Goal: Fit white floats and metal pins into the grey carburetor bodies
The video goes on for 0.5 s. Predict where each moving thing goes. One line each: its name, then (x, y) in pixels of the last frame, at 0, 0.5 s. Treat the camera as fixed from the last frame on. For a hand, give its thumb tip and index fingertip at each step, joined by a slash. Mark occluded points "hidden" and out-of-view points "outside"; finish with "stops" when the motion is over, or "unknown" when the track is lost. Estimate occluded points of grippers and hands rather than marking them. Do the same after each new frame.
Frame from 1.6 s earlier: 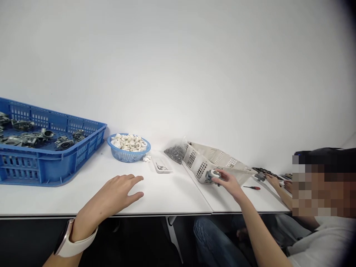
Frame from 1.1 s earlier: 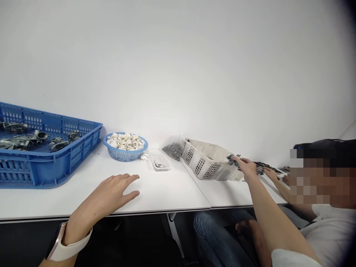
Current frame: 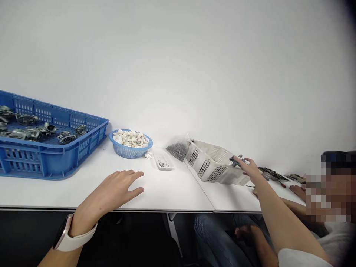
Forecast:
right hand: (233, 157)/(242, 159) (214, 147)/(214, 149)

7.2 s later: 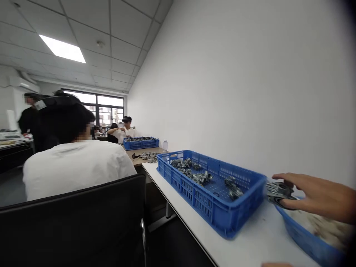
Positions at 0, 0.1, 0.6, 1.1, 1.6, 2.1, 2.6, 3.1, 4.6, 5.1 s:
grey carburetor body: (279, 191) (318, 214) outside outside outside outside outside outside outside outside
right hand: (276, 191)/(268, 177) (318, 223)/(304, 202) outside outside outside outside outside outside outside outside

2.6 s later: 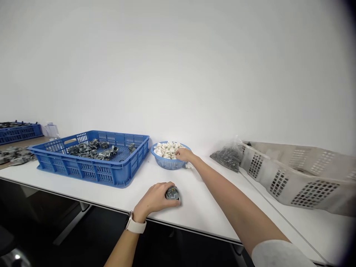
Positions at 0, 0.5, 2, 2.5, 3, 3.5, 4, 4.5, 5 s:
left hand: (180, 202)/(177, 191) (179, 204)/(175, 189) (176, 200)/(174, 191) (172, 205)/(171, 188) (172, 206)/(169, 185) (181, 206)/(177, 184) (176, 205)/(173, 185) (175, 202)/(172, 187) (174, 199)/(172, 189)
right hand: (175, 157)/(176, 156) (172, 156)/(175, 157) (178, 194)/(174, 195) (174, 197)/(171, 191) (186, 177)/(183, 171) (209, 179)/(204, 176) (207, 177)/(203, 175) (209, 176)/(206, 176) (193, 172)/(193, 172)

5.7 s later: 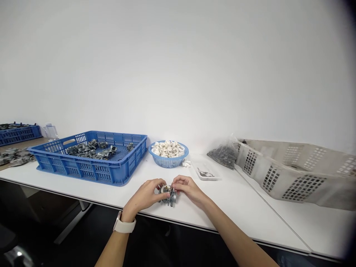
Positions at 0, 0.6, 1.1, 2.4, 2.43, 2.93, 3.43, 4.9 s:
grey carburetor body: (168, 195) (168, 196) (166, 197) (166, 197) (166, 197) (166, 197) (166, 197) (349, 233)
white plastic float: (166, 190) (167, 190) (166, 191) (165, 191) (165, 191) (166, 192) (166, 192) (351, 225)
left hand: (171, 193)/(169, 189) (172, 195)/(166, 192) (173, 196)/(166, 191) (173, 196)/(164, 192) (173, 196)/(164, 192) (174, 201)/(167, 190) (173, 202)/(168, 189) (167, 187)/(165, 183)
right hand: (172, 185)/(173, 186) (172, 185)/(172, 185) (171, 184)/(171, 185) (170, 191)/(170, 189) (170, 190)/(170, 189) (170, 192)/(170, 190) (171, 193)/(170, 189) (345, 209)/outside

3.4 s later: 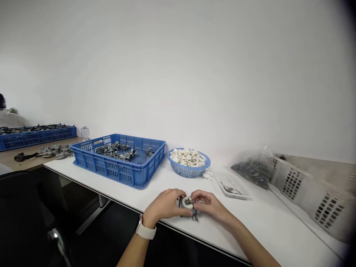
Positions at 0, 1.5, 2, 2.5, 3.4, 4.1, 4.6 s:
grey carburetor body: (189, 208) outside hidden hidden hidden hidden hidden
grey carburetor body: hidden hidden hidden hidden hidden (151, 147) (198, 186)
white plastic float: (188, 202) outside hidden hidden hidden hidden hidden
left hand: (196, 216)/(189, 200) (191, 197)/(187, 193) (187, 196)/(185, 192) (183, 214)/(182, 202) (146, 231)/(156, 207) (158, 233)/(166, 209) (189, 189)/(186, 177)
right hand: (193, 204)/(192, 201) outside unknown

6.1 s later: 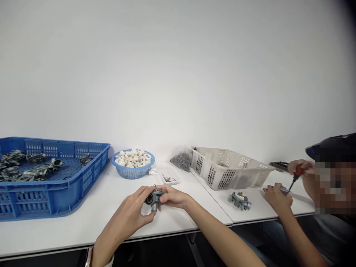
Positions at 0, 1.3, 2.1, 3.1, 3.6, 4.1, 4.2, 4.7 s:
grey carburetor body: (155, 198) (150, 204) stops
white plastic float: hidden hidden hidden (150, 184) (152, 198) stops
left hand: (152, 208)/(160, 189) (150, 213)/(151, 199) (152, 214)/(149, 203) (154, 196)/(148, 179) (154, 201)/(151, 196) (156, 203)/(150, 204) stops
right hand: (159, 202)/(150, 194) (153, 192)/(148, 178) (138, 162)/(140, 160) (151, 189)/(152, 188) (160, 175)/(160, 182) (157, 159)/(158, 162) (161, 166)/(160, 166) (171, 181)/(168, 178)

